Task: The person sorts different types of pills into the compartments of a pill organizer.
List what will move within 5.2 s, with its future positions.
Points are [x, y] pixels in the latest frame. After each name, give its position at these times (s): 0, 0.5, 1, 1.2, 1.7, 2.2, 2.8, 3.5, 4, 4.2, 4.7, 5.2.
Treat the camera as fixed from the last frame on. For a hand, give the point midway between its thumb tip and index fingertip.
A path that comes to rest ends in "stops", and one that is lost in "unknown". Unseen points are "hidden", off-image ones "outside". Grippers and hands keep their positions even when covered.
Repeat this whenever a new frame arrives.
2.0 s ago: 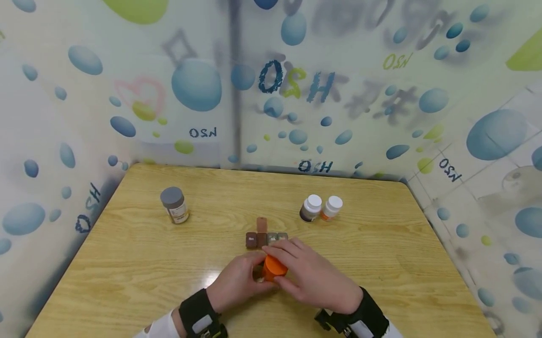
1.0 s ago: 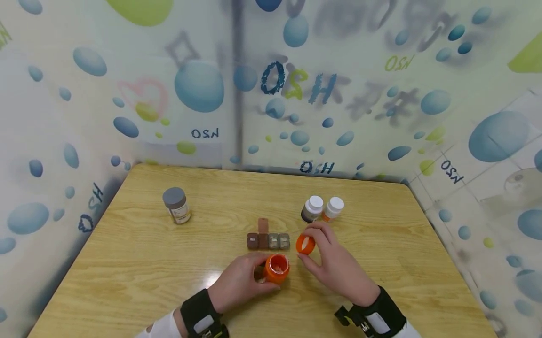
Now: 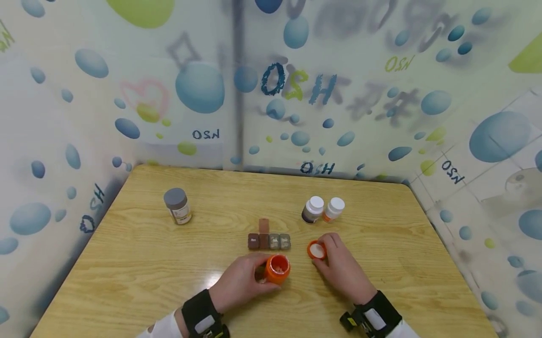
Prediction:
orange pill bottle: [277, 269] [277, 272] [280, 264] [287, 245] [280, 235] [276, 235] [273, 236] [273, 236] [273, 236] [273, 236] [273, 236] [283, 236]
four-compartment pill organizer: [269, 241] [269, 241] [269, 241] [264, 241] [262, 240] [260, 240] [255, 240] [255, 240] [255, 240] [255, 240] [255, 240] [260, 240]
left hand: [286, 276] [270, 248] [263, 241] stops
right hand: [321, 252] [288, 274] [283, 266] [293, 247] [292, 233] [288, 233] [284, 234] [287, 235] [287, 235] [287, 235] [287, 236] [297, 235]

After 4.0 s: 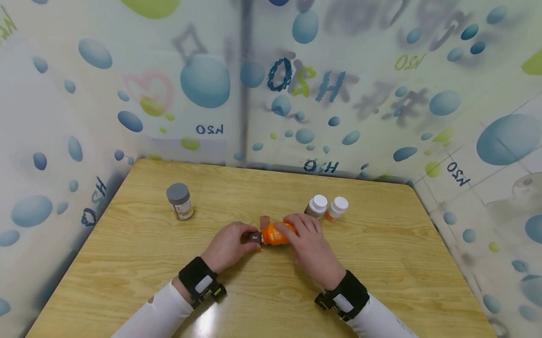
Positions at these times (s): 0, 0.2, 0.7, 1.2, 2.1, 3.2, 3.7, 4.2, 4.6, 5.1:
orange pill bottle: [276, 235] [276, 235] [276, 235] [286, 235] [284, 268] [287, 266] [283, 271] stops
orange bottle cap: [321, 249] [321, 249] [321, 249] [321, 249] [321, 249] [307, 255] [289, 263] stops
four-compartment pill organizer: [258, 238] [259, 238] [258, 239] [264, 239] [271, 238] stops
left hand: [265, 239] [265, 239] [265, 239] [265, 239] [264, 231] [295, 269] stops
right hand: [290, 234] [291, 234] [290, 234] [300, 234] [297, 267] [307, 256] [292, 265] stops

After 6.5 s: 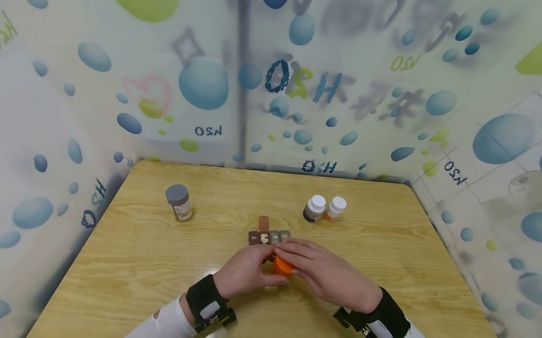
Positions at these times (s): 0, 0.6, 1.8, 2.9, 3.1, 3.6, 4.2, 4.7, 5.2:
orange pill bottle: [280, 270] [281, 271] [280, 269] [292, 209] stops
orange bottle cap: [285, 264] [285, 264] [286, 261] [296, 197] stops
left hand: [294, 266] [294, 267] [293, 266] [277, 240] [273, 237] [261, 237] stops
right hand: [291, 261] [292, 263] [286, 261] [301, 199] [300, 202] [283, 226] [282, 224] [273, 238] [271, 240]

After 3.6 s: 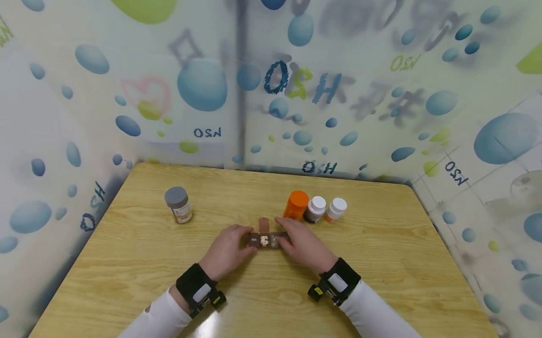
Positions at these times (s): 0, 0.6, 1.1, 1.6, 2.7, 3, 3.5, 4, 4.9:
four-compartment pill organizer: [268, 240] [268, 240] [260, 239] stops
right hand: [283, 228] [282, 226] [272, 240] [271, 242] [260, 242] [261, 237] [267, 234] stops

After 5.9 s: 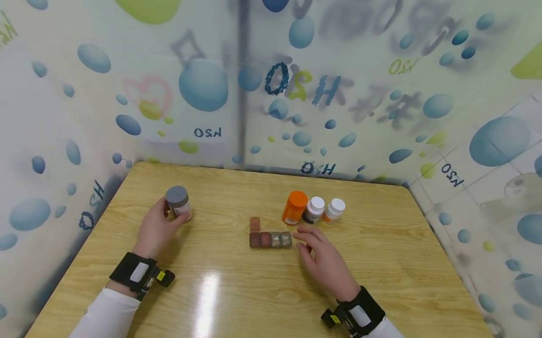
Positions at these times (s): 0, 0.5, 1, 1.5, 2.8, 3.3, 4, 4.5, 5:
gray pill bottle with white label: [181, 208] [218, 222] [270, 266] [269, 268] stops
gray bottle cap with orange inside: [177, 195] [216, 208] [274, 253] [278, 258] stops
left hand: [188, 205] [226, 219] [279, 261] [283, 267] stops
right hand: [302, 240] [307, 238] [294, 246] [275, 260] [276, 260] [274, 260] [276, 264] [281, 265] [273, 263]

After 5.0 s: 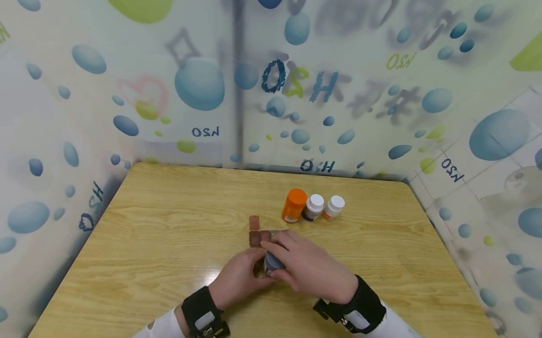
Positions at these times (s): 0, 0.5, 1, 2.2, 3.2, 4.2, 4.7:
gray pill bottle with white label: [269, 269] [275, 264] [276, 263] [280, 256] [268, 234] [273, 232] [282, 248]
gray bottle cap with orange inside: [274, 260] [296, 249] [317, 253] [317, 253] hidden hidden hidden
four-compartment pill organizer: [264, 238] [264, 238] [264, 238] [264, 238] [248, 234] [254, 238] [264, 239]
left hand: [283, 268] [283, 270] [282, 270] [256, 230] [260, 232] stops
right hand: [272, 261] [295, 249] [320, 251] [283, 258] [277, 233] [283, 231] [286, 251]

